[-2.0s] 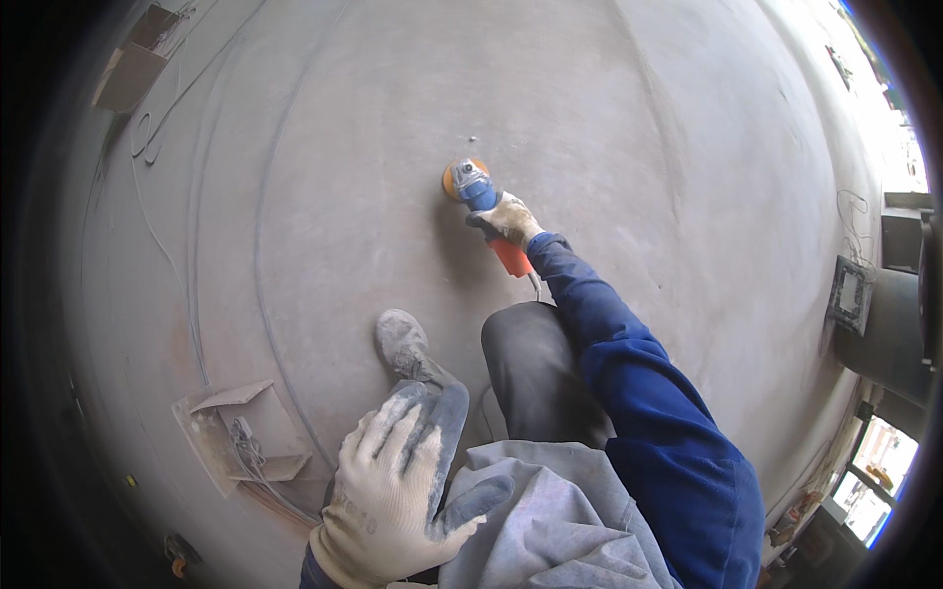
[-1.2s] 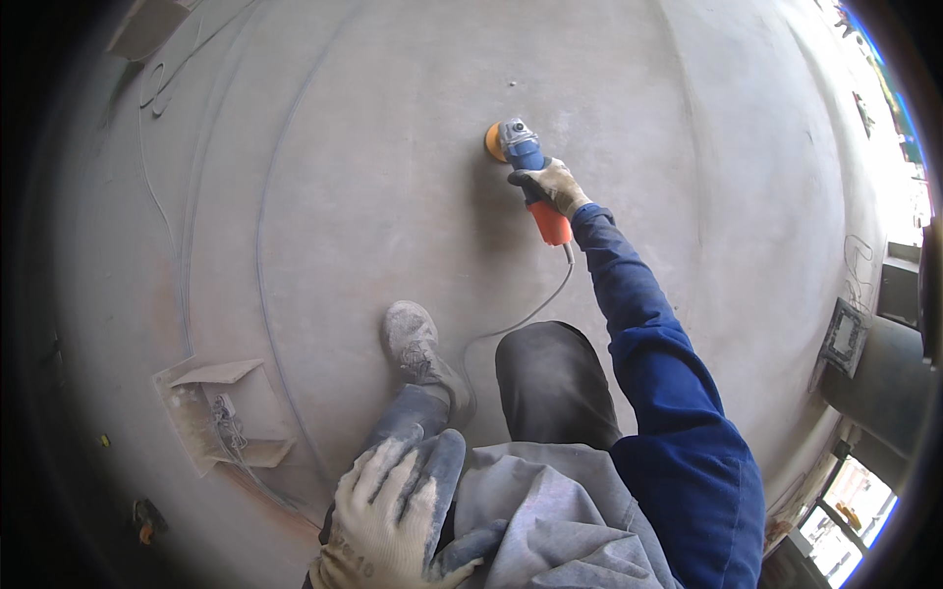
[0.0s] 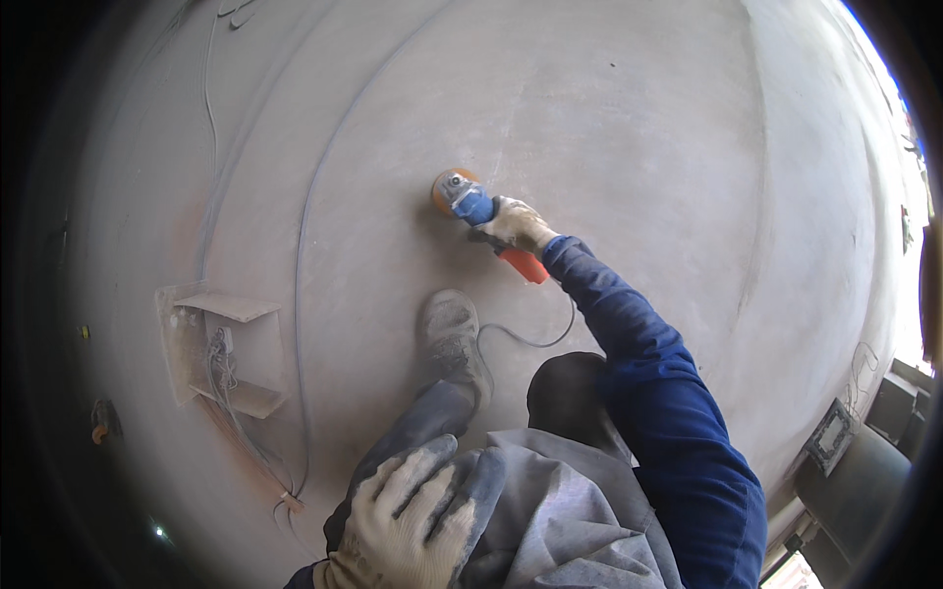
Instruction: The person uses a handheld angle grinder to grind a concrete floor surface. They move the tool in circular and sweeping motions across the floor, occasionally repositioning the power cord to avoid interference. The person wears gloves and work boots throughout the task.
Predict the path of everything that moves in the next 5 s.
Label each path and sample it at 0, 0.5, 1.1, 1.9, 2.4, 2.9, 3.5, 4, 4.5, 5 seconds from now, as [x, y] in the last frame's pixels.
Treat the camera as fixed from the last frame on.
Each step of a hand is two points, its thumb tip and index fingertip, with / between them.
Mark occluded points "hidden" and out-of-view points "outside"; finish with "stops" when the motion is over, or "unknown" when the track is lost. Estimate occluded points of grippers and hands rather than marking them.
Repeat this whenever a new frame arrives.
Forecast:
blue and orange angle grinder: [483, 216] [555, 201] [572, 200] [520, 136] [501, 112] [459, 133] [399, 187] [438, 104] [462, 104] [427, 208]
left hand: [493, 536]/[479, 464] [512, 562]/[482, 475] [520, 549]/[480, 457] [476, 547]/[432, 467] [449, 526]/[402, 452] [401, 515]/[379, 432] [394, 510]/[355, 433] [382, 503]/[348, 441] [396, 507]/[341, 428] [411, 521]/[344, 440]
right hand: [473, 234]/[487, 226] [538, 210]/[550, 205] [553, 210]/[563, 207] [497, 140]/[511, 145] [479, 114]/[497, 119] [443, 141]/[460, 137] [395, 201]/[407, 192] [417, 107]/[430, 113] [436, 114]/[452, 120] [414, 225]/[431, 215]

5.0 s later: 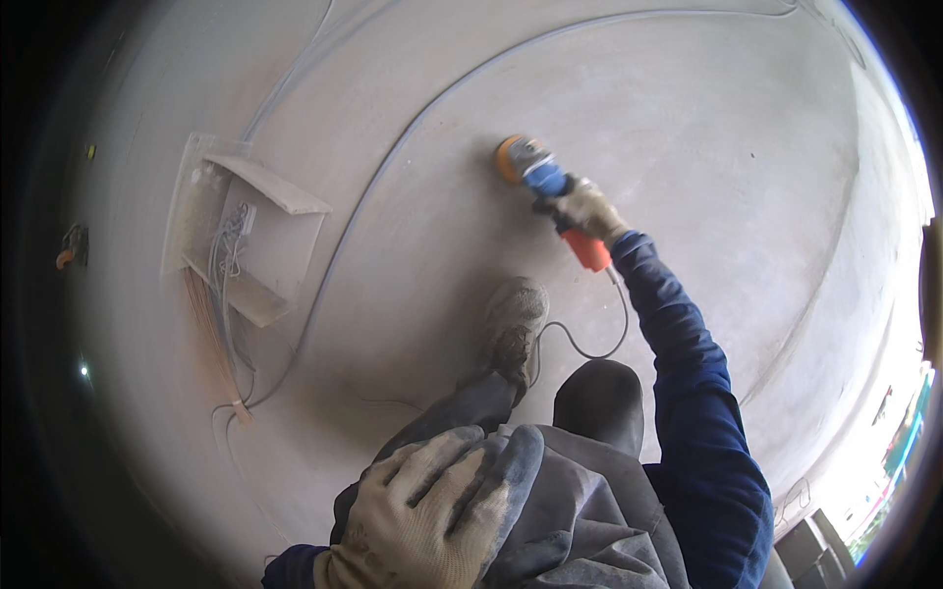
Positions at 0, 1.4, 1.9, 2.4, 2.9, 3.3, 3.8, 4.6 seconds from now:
blue and orange angle grinder: [554, 193] [524, 124] [437, 261] [581, 210] [648, 209] [712, 303] [714, 351] [642, 199]
left hand: [549, 542]/[509, 450] [546, 507]/[530, 398] [532, 549]/[501, 457] [580, 568]/[571, 487] [618, 564]/[638, 475] [547, 172]/[525, 135] [573, 172]/[536, 112] [548, 188]/[514, 126]
right hand: [536, 203]/[551, 201] [506, 130]/[519, 139] [435, 277]/[443, 261] [561, 217]/[574, 217] [629, 206]/[638, 209] [710, 294]/[703, 284] [716, 339]/[706, 336] [639, 198]/[650, 208]

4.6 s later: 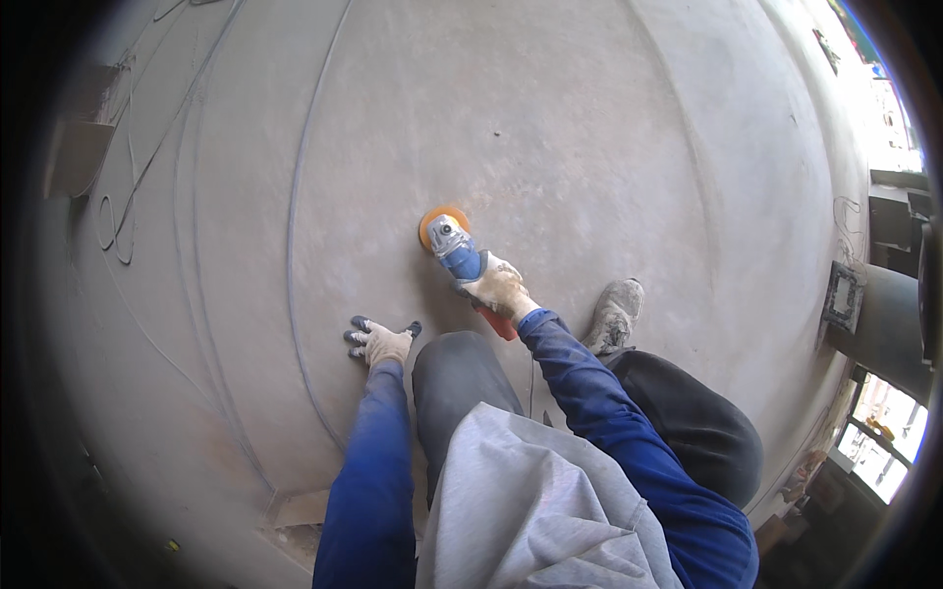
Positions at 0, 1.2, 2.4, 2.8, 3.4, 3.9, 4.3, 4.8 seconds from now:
blue and orange angle grinder: [467, 271] [613, 196] [644, 208] [590, 205] [459, 231] [576, 150] [465, 162] [577, 158]
right hand: [463, 279]/[480, 264] [597, 191]/[603, 199] [624, 193]/[625, 203] [572, 205]/[581, 209] [451, 244]/[469, 236] [554, 139]/[560, 153] [448, 172]/[466, 169] [559, 156]/[569, 166]

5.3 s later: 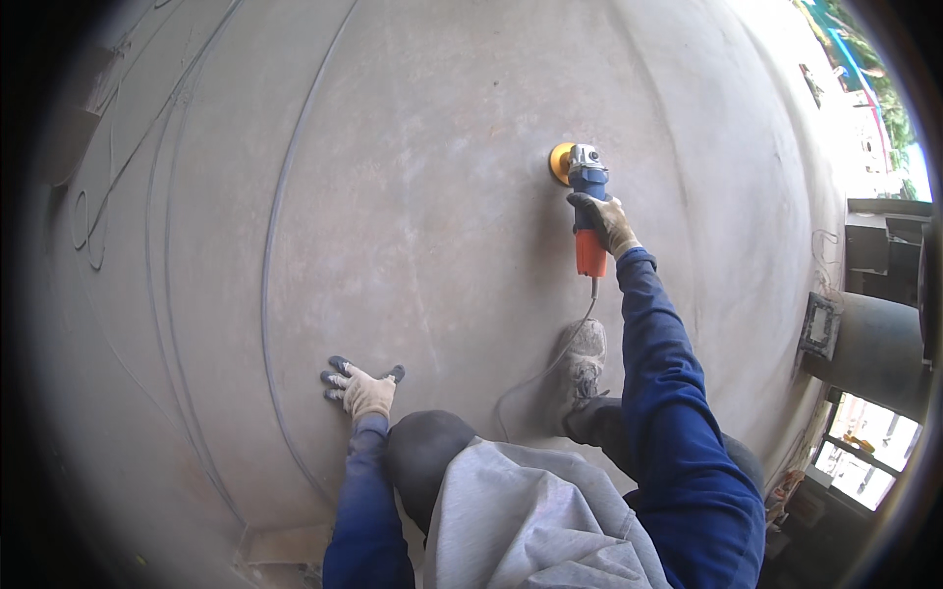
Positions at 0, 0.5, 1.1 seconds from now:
blue and orange angle grinder: [588, 200] [605, 192] [581, 171]
right hand: [571, 197]/[578, 205] [591, 185]/[593, 193] [566, 160]/[568, 173]

